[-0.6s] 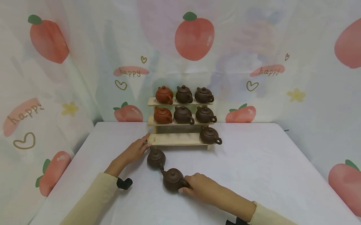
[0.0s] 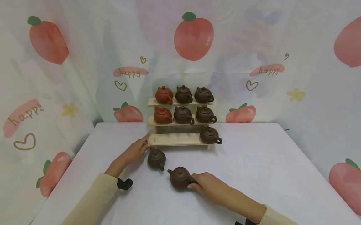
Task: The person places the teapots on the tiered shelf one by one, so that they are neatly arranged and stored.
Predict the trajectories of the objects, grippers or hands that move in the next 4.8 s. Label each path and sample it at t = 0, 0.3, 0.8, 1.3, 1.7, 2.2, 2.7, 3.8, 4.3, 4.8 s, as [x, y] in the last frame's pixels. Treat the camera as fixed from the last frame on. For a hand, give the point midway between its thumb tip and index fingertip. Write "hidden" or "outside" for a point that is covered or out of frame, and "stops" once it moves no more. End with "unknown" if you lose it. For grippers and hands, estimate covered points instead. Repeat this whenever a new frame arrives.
dark brown clay teapot: [180, 178] [185, 171] [188, 144] [185, 135] stops
dark brown clay teapot: [156, 159] [156, 159] [156, 159] [156, 159] [156, 159] [156, 159] [156, 159] [167, 162] [170, 154] [164, 137]
right hand: [197, 187] [202, 180] [202, 155] [198, 145] [199, 144] [196, 161] [168, 172] [182, 170] [185, 163] [176, 145]

